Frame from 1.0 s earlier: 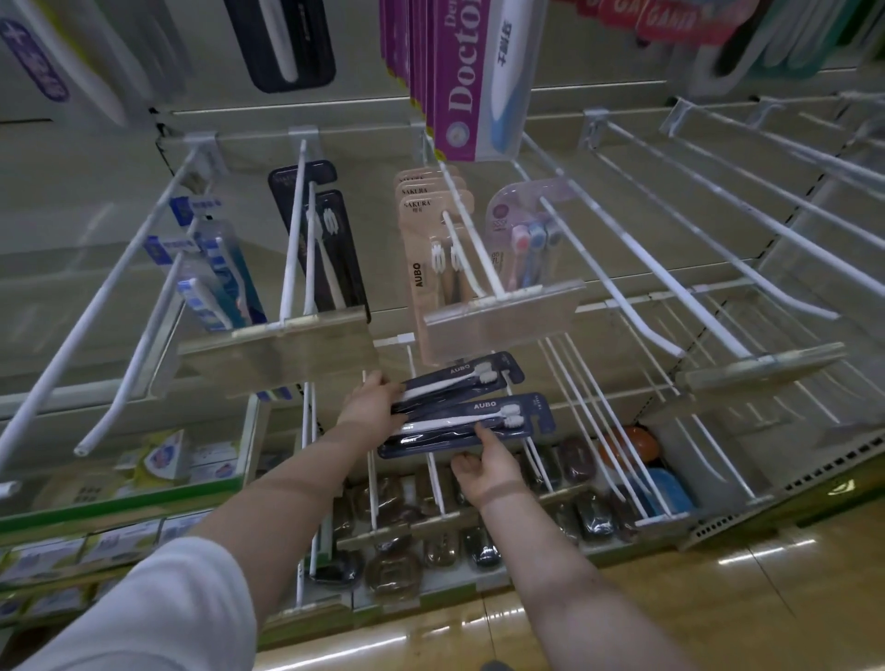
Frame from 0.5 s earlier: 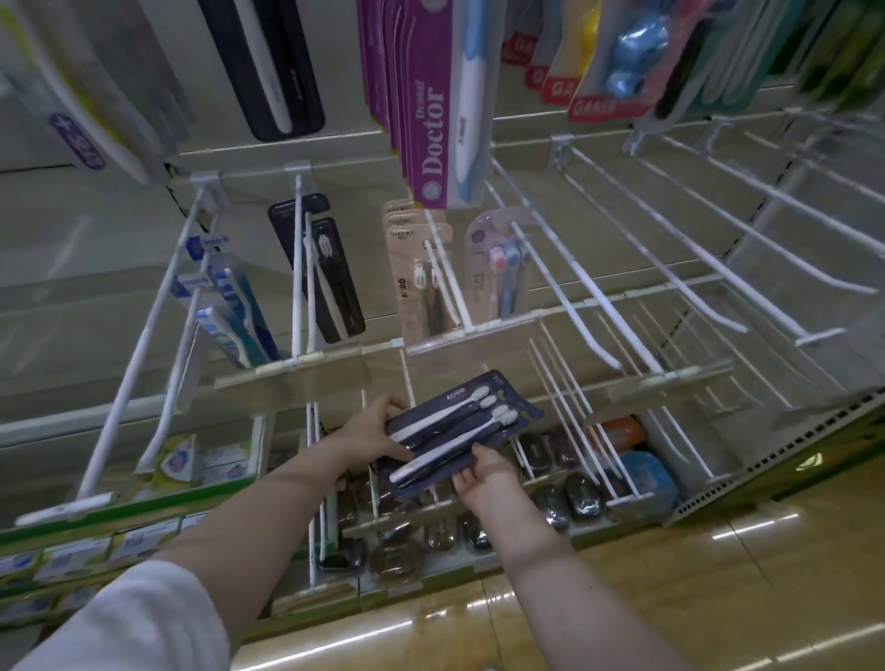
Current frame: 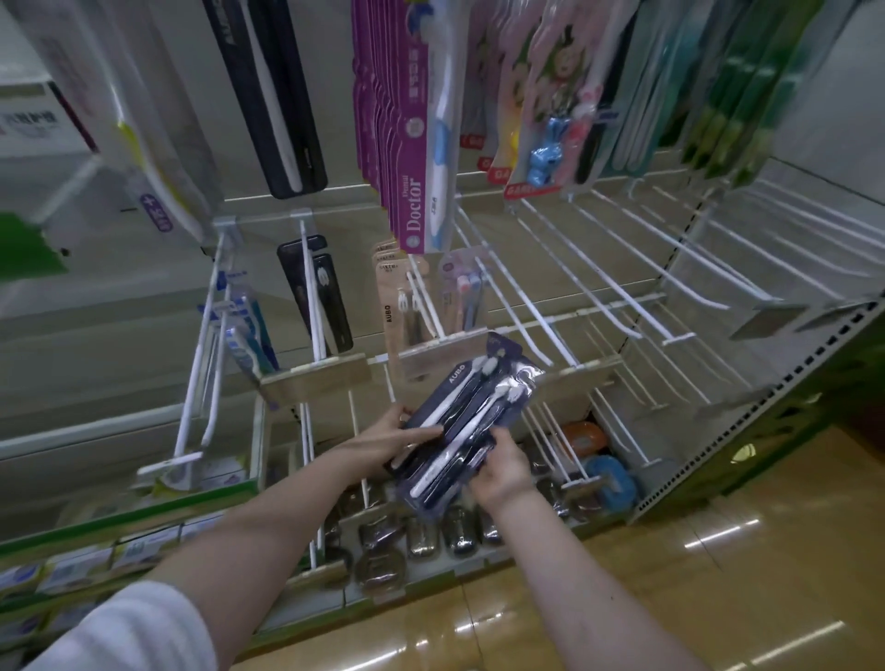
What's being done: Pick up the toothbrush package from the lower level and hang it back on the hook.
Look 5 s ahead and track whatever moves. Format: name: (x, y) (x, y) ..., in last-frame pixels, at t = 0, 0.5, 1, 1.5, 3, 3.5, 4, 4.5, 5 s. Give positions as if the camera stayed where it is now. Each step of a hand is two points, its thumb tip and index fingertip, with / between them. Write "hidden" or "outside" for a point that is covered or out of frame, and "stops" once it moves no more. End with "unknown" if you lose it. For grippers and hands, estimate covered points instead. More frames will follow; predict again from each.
dark blue AUBO twin toothbrush package: (448, 403) (387, 457) (261, 520) (298, 460) (326, 361) (322, 333) (318, 306) stops
dark blue AUBO twin toothbrush package: (470, 439) (435, 460) (328, 506) (398, 454) (415, 436) (419, 426) (413, 429) (392, 450) (344, 450)
left hand: (444, 431)/(426, 416) (388, 496)/(388, 457) (278, 503)/(277, 466) (300, 433)/(294, 413) (339, 355)/(325, 339) unknown
right hand: (480, 425)/(458, 426) (431, 434)/(415, 440) (323, 473)/(322, 468) (387, 432)/(386, 440) (407, 410)/(407, 416) (412, 404)/(409, 410) (403, 406)/(401, 412) (386, 417)/(391, 419) (343, 434)/(339, 435)

